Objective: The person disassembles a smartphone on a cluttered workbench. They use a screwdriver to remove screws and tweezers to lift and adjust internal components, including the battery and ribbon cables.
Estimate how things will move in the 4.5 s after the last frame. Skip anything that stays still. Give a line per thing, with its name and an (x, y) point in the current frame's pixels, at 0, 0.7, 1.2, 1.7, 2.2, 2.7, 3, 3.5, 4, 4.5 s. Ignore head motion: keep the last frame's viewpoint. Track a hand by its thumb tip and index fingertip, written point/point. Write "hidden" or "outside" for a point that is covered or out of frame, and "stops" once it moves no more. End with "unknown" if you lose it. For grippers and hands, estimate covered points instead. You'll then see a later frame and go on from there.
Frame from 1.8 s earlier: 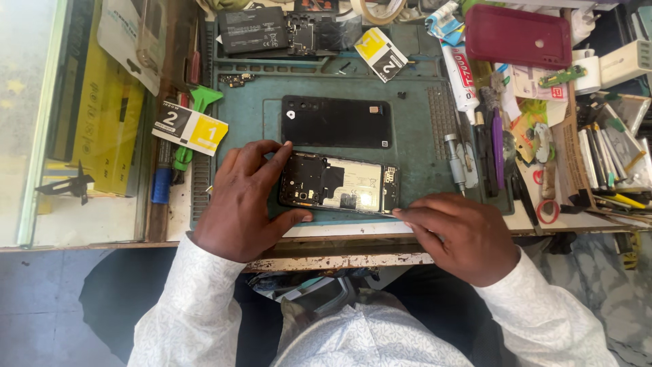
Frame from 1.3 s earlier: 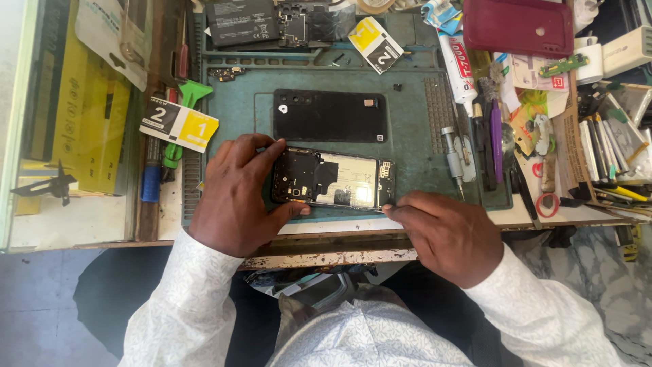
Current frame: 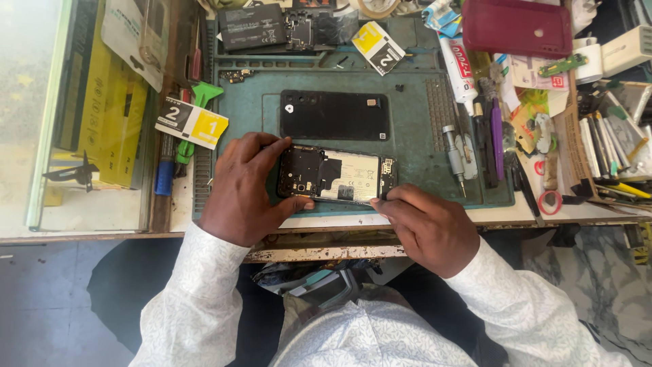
left hand: (306, 206)/(285, 139) (306, 208)/(283, 140) (306, 208)/(284, 140) (308, 205)/(285, 138) (307, 207)/(286, 141) (317, 209)/(305, 133) (334, 206)/(319, 139) (317, 210)/(295, 145) (314, 212)/(294, 146) (315, 217)/(295, 149)
right hand: (394, 220)/(378, 204) (389, 214)/(381, 202) (387, 213)/(375, 200) (394, 215)/(375, 200) (386, 213)/(365, 200) (388, 206)/(379, 191) (378, 212)/(375, 201) (363, 211)/(362, 198) (367, 211)/(368, 198) (369, 217)/(368, 201)

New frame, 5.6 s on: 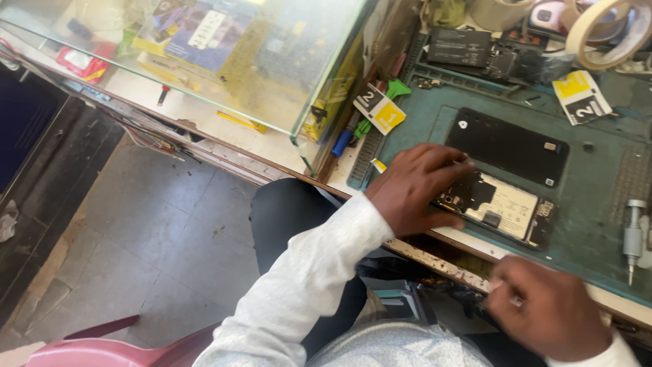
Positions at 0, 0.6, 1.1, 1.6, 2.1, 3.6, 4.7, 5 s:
metal tweezers: (515, 300) (529, 289) (517, 295) (520, 295) (519, 298) outside outside outside
black smartphone with working screen: hidden hidden hidden (206, 154) (228, 213) outside outside outside
left hand: (464, 228)/(477, 161) (202, 131)/(190, 128) (233, 115)/(211, 114) (230, 152)/(199, 154) (253, 227)/(213, 206) (478, 223)/(488, 205) (491, 221)/(501, 192) (488, 227)/(503, 168)
right hand: (493, 282)/(500, 284) (499, 281)/(518, 280) (497, 272)/(520, 281) (500, 269)/(520, 282) (494, 275)/(511, 285) outside outside outside

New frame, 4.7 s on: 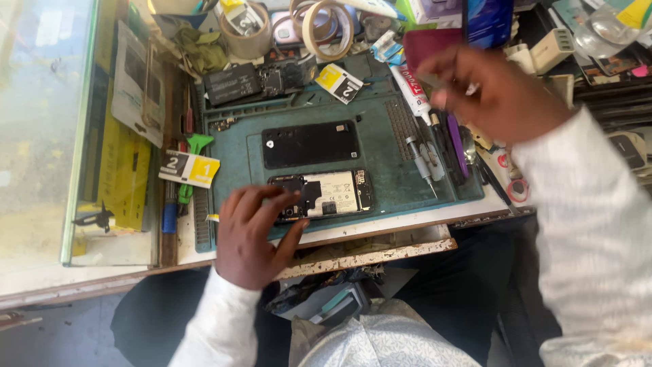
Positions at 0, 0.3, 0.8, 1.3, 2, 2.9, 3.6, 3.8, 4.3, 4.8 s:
metal tweezers: (440, 83) (438, 164) (436, 204) (424, 216) (411, 226) (418, 227) (421, 221) (418, 221) (394, 240) (395, 228)
left hand: (306, 219)/(296, 193) (305, 226)/(285, 174) (303, 231)/(274, 170) (301, 229)/(276, 172) (301, 228)/(279, 175) stops
right hand: (438, 102)/(428, 77) (447, 143)/(429, 124) (398, 204)/(390, 189) (390, 212)/(392, 200) (381, 211)/(390, 206) (389, 203)/(398, 200) (387, 213)/(393, 205) (384, 212)/(390, 204) (375, 214)/(384, 215) (374, 207)/(381, 205)

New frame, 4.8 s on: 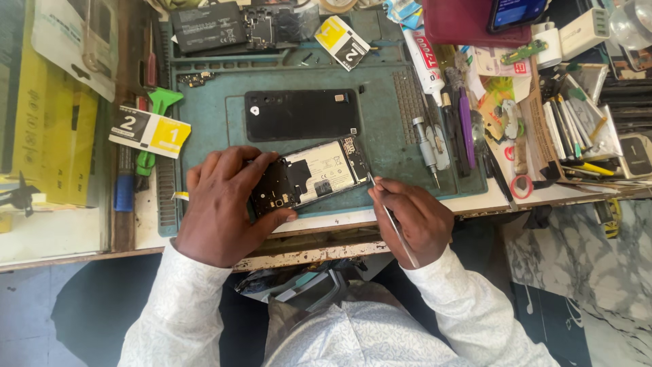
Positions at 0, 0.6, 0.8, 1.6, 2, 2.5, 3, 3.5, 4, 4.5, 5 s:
metal tweezers: (394, 222) (407, 219) (410, 220) (407, 229) (397, 232) (392, 219) (415, 223) (422, 214) (414, 218) (394, 229) (412, 225)
left hand: (292, 219)/(270, 153) (301, 217)/(279, 148) (354, 208)/(322, 136) (350, 201)/(322, 140) (350, 201)/(322, 140) (350, 203)/(325, 141) (367, 202)/(347, 135) (371, 184)/(360, 182) (343, 187)/(329, 183) (344, 198)/(333, 189) (349, 200)/(332, 196)
right hand: (374, 196)/(382, 196) (380, 194)/(390, 193) (381, 196)/(391, 194) (379, 205)/(389, 205) (375, 204)/(382, 204) (373, 195)/(382, 196) (385, 196)/(396, 194) (393, 199)/(403, 191) (382, 200)/(392, 195) (373, 202)/(381, 205) (382, 203)/(394, 204)

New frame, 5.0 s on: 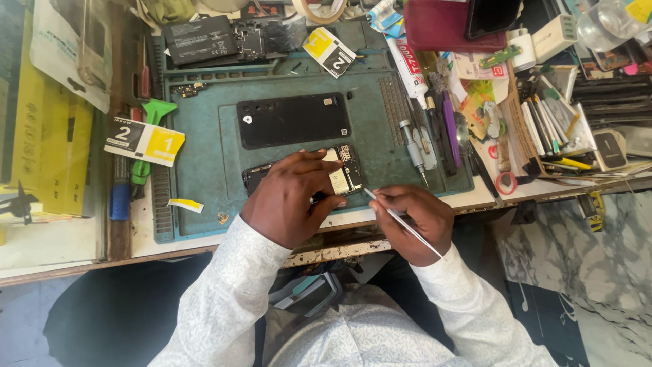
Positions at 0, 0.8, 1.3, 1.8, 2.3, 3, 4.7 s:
opened smartphone with exposed battery: (305, 178) (302, 180) (298, 176) (298, 175) (307, 176) (314, 175) (317, 174)
metal tweezers: (403, 223) (418, 189) (412, 193) (414, 198) (438, 196) (451, 179) (309, 321)
left hand: (341, 202)/(325, 199) (338, 201)/(320, 198) (349, 199)/(341, 188) (346, 199)/(337, 187) (356, 177)/(356, 181) (358, 187)/(366, 175) unknown
right hand: (373, 203)/(385, 203) (381, 195)/(382, 192) (374, 195)/(378, 188) (375, 196)/(384, 197) (400, 184)/(405, 184) (424, 158)/(423, 144) (278, 336)/(264, 329)

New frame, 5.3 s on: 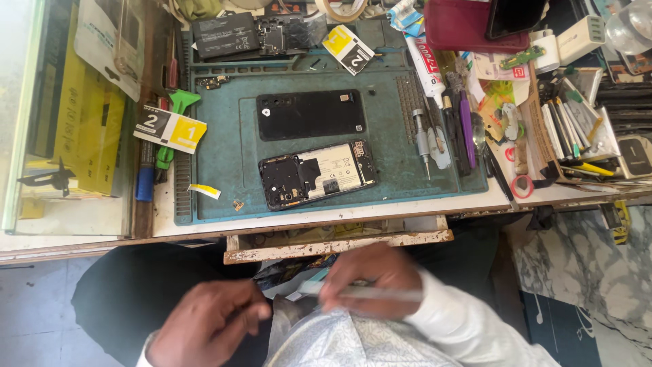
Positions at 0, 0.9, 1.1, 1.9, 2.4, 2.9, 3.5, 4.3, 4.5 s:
opened smartphone with exposed battery: (317, 175) (304, 171) stops
metal tweezers: (367, 294) (418, 182) (412, 189) (414, 191) (432, 189) (413, 201) (420, 209) (402, 205) (404, 202)
left hand: (266, 311)/(251, 316) (290, 213)/(251, 152) stops
right hand: (330, 307)/(330, 297) (385, 190)/(384, 185) (382, 193)/(381, 185) (381, 192)/(385, 188) (394, 190)/(396, 184) (377, 194)/(383, 189) (386, 193)/(395, 187) (372, 203)/(375, 194) (373, 201)/(375, 194)

